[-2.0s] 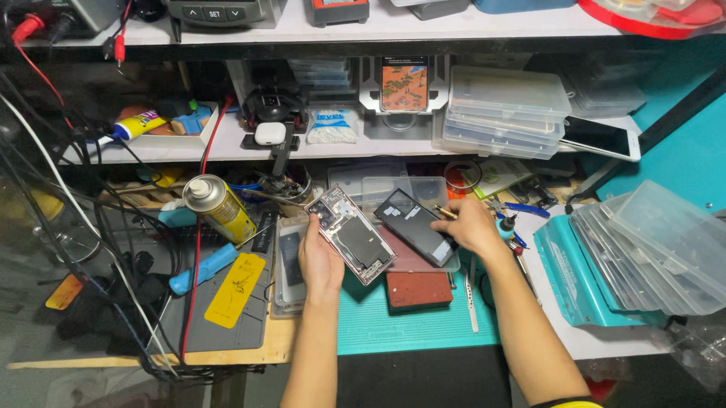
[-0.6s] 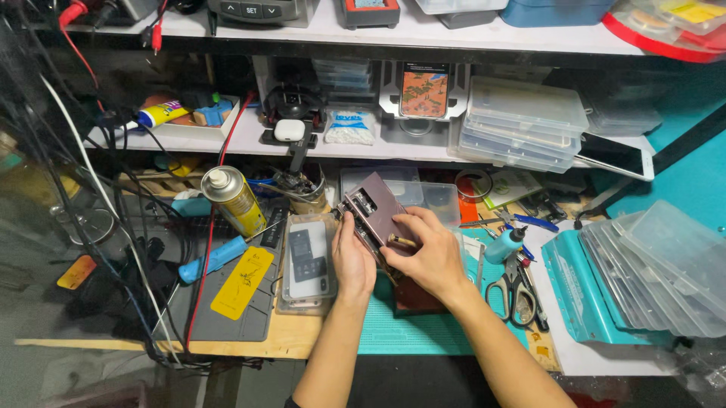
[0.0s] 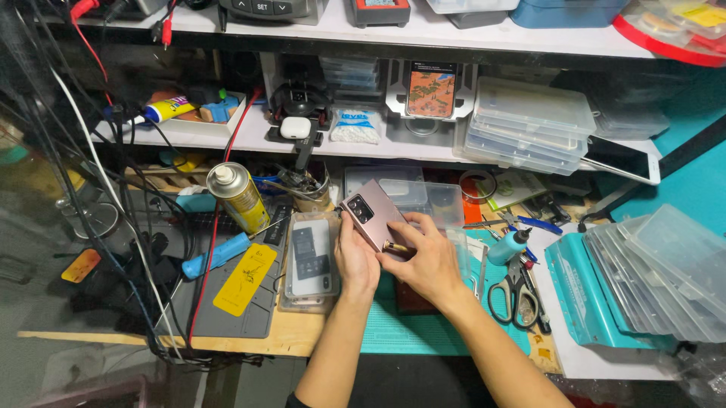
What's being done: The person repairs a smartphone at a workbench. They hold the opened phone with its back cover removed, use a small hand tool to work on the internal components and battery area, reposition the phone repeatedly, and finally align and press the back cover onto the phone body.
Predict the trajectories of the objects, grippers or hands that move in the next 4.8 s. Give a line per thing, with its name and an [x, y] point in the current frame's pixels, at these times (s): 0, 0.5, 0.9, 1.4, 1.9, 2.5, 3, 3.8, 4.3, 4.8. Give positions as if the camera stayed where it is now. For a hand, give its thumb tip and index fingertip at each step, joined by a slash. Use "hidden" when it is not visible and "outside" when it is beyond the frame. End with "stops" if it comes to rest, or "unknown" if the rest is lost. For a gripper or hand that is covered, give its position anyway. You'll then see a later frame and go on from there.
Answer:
smartphone body: [375, 230] [375, 228] [378, 227] [386, 229] [395, 239] [410, 250] [411, 251] [411, 250] [389, 223] [385, 219]
bronze phone back cover: [379, 218] [378, 218] [382, 218] [389, 220] [395, 237] [410, 250] [411, 251] [411, 250] [389, 223] [385, 219]
small gold screwdriver: [397, 248] [395, 250] [397, 249] [399, 246] [416, 225] [459, 207] [459, 206] [458, 202] [439, 225] [438, 221]
left hand: [342, 214]/[359, 203] [347, 215]/[360, 201] [351, 215]/[368, 205] [370, 220]/[381, 203] [369, 220]/[382, 203] [392, 223]/[399, 192] [410, 234]/[400, 192] [406, 239]/[416, 232] [373, 216]/[379, 204] [385, 227]/[381, 207]
right hand: [381, 258]/[391, 224] [381, 259]/[390, 226] [379, 255]/[393, 220] [382, 251]/[396, 214] [409, 226]/[412, 208] [437, 214]/[438, 214] [436, 213]/[440, 213] [434, 208]/[435, 207] [418, 231]/[417, 235] [415, 226]/[414, 230]

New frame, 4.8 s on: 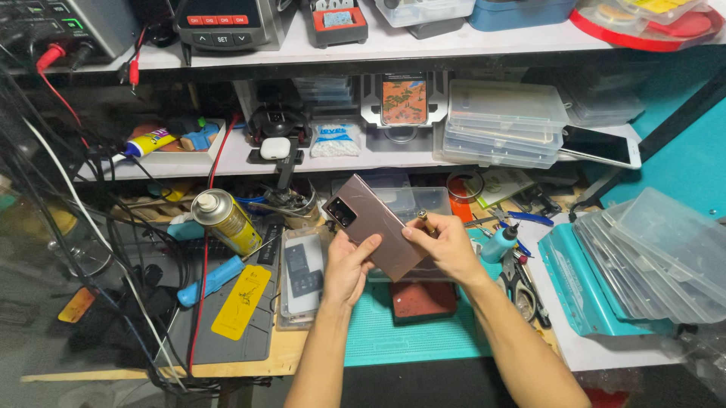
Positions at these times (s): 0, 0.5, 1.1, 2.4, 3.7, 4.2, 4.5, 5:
smartphone body: [375, 228] [359, 220] [319, 217] [317, 229] [325, 236] [344, 231] [391, 242] [390, 240]
bronze phone back cover: [375, 228] [359, 220] [319, 217] [317, 229] [325, 236] [344, 231] [391, 242] [390, 240]
small gold screwdriver: [428, 224] [414, 235] [435, 231] [399, 252] [473, 210] [433, 220] stops
open clear plastic box: [417, 221] [417, 221] [410, 236] [411, 236] [413, 232] [405, 226] [402, 211] [402, 211]
left hand: [376, 236]/[371, 216] [355, 225]/[346, 207] [328, 222]/[317, 208] [324, 236]/[313, 222] [328, 241]/[318, 228] [344, 238]/[343, 226] [389, 250]/[388, 231] [389, 247]/[386, 225]
right hand: [406, 232]/[406, 235] [393, 237]/[398, 246] [424, 244]/[427, 236] [399, 257]/[401, 249] [455, 217]/[461, 210] [411, 222]/[412, 221] [403, 234]/[406, 232] [404, 232]/[404, 224]

